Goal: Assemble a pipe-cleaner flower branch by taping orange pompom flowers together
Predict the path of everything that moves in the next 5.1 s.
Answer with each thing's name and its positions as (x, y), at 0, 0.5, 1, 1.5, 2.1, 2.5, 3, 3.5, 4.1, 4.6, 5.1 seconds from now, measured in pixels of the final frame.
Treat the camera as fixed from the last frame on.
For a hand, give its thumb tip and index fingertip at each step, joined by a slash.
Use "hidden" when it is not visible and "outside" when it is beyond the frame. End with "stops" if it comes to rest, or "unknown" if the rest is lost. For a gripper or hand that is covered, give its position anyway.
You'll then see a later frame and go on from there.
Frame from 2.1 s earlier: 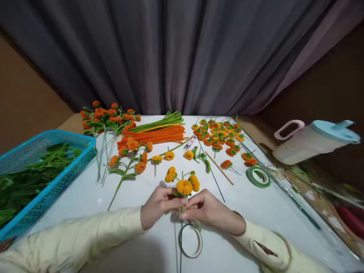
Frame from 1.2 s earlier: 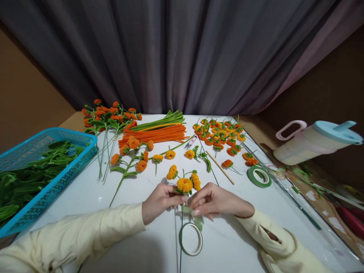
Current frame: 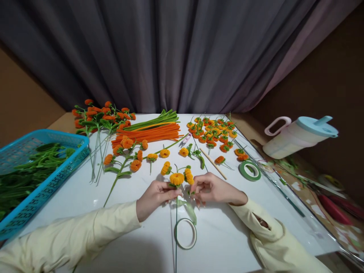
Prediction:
small green pipe-cleaner leaf: (191, 193) (191, 189) (196, 186) (197, 188) (193, 190) (191, 195) (184, 193) (181, 194) (181, 194) (180, 199) (180, 200)
left hand: (182, 191)/(180, 197) (182, 191)/(182, 196) (181, 191)/(182, 197) (182, 191)/(183, 197) (180, 190)/(183, 196) (181, 190)/(183, 197) (181, 190)/(178, 202) (180, 189)/(171, 205) (180, 190)/(172, 205) (182, 192)/(175, 205) (182, 194)/(175, 207)
right hand: (194, 197)/(195, 196) (194, 188)/(191, 193) (199, 182)/(193, 186) (203, 184)/(194, 189) (197, 187)/(192, 190) (195, 196)/(193, 197) (190, 194)/(187, 195) (190, 198)/(183, 198) (190, 199)/(183, 202) (189, 201)/(183, 206) (189, 198)/(183, 204)

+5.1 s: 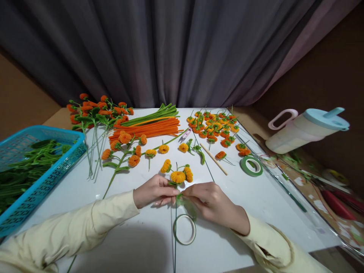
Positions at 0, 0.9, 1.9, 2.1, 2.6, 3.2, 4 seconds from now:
thin green floral tape roll: (185, 230) (185, 230) (185, 230) (185, 230) (186, 234) (146, 230) (175, 204)
small green pipe-cleaner leaf: (179, 196) (180, 194) (193, 186) (195, 188) stops
left hand: (181, 191)/(174, 204) (183, 185)/(170, 199) (180, 188)/(180, 197) (181, 188)/(179, 198) (179, 189)/(180, 198) (178, 190)/(178, 199) (179, 192)/(176, 204)
right hand: (188, 195)/(182, 200) (187, 195)/(182, 198) (203, 185)/(192, 182) (198, 201)/(196, 199) (198, 233)/(188, 211) (180, 215)/(178, 203) (184, 201)/(174, 195)

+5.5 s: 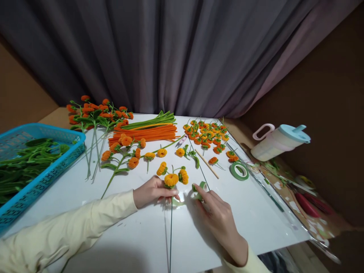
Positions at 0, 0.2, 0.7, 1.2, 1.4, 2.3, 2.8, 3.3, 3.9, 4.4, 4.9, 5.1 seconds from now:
thin green floral tape roll: (200, 191) (206, 189) (205, 194) (204, 200) (200, 202) (206, 206) (206, 206) (209, 202) stops
right hand: (200, 199)/(194, 186) (203, 195)/(200, 182) (206, 201)/(204, 185) (204, 208)/(204, 205) (212, 206)/(200, 197) (214, 210)/(202, 199) (216, 210)/(202, 203) (205, 190)/(200, 183) (197, 187)/(188, 185) (189, 183)/(188, 186) (192, 183)/(191, 186) (193, 184)/(193, 187)

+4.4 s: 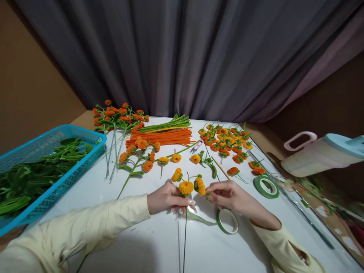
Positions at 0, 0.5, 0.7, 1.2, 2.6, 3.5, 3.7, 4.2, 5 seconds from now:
small green pipe-cleaner leaf: (208, 196) (211, 198) (213, 198) (202, 201) (195, 204) (196, 206) (196, 208) hidden hidden
left hand: (193, 201)/(196, 209) (194, 202)/(194, 210) (194, 202)/(195, 210) (194, 202)/(194, 211) (193, 200)/(182, 215) (194, 201)/(182, 216) (195, 202)/(184, 217) (195, 208)/(187, 216) (198, 199)/(190, 202)
right hand: (206, 197)/(204, 199) (210, 198)/(208, 200) (212, 199)/(211, 201) (206, 206)/(198, 204) (204, 209)/(194, 213) (207, 214)/(195, 215) (201, 211)/(194, 216) (200, 209)/(196, 216) (197, 207)/(197, 215)

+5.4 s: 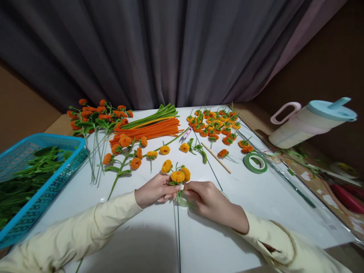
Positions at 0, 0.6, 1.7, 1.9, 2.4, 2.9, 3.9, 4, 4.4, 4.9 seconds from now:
right hand: (190, 192)/(187, 200) (188, 196)/(185, 201) (175, 204)/(181, 204) (177, 201)/(183, 205) (178, 199)/(184, 209) (179, 198)/(184, 210) (182, 195)/(187, 202) (183, 195)/(189, 201) (188, 197)/(185, 194) (192, 193)/(191, 201)

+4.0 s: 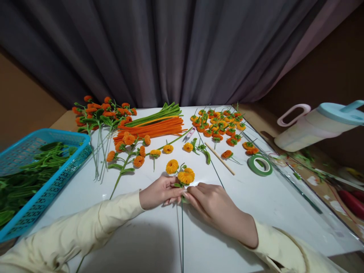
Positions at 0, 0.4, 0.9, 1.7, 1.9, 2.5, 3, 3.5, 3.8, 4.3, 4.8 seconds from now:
right hand: (186, 194)/(192, 201) (191, 198)/(188, 194) (196, 193)/(194, 201) (198, 198)/(193, 203) (192, 196)/(190, 201) (178, 202)/(188, 205) (181, 200)/(191, 208) (182, 199)/(193, 208) (182, 193)/(193, 210) (185, 194)/(191, 205) (189, 195)/(192, 203)

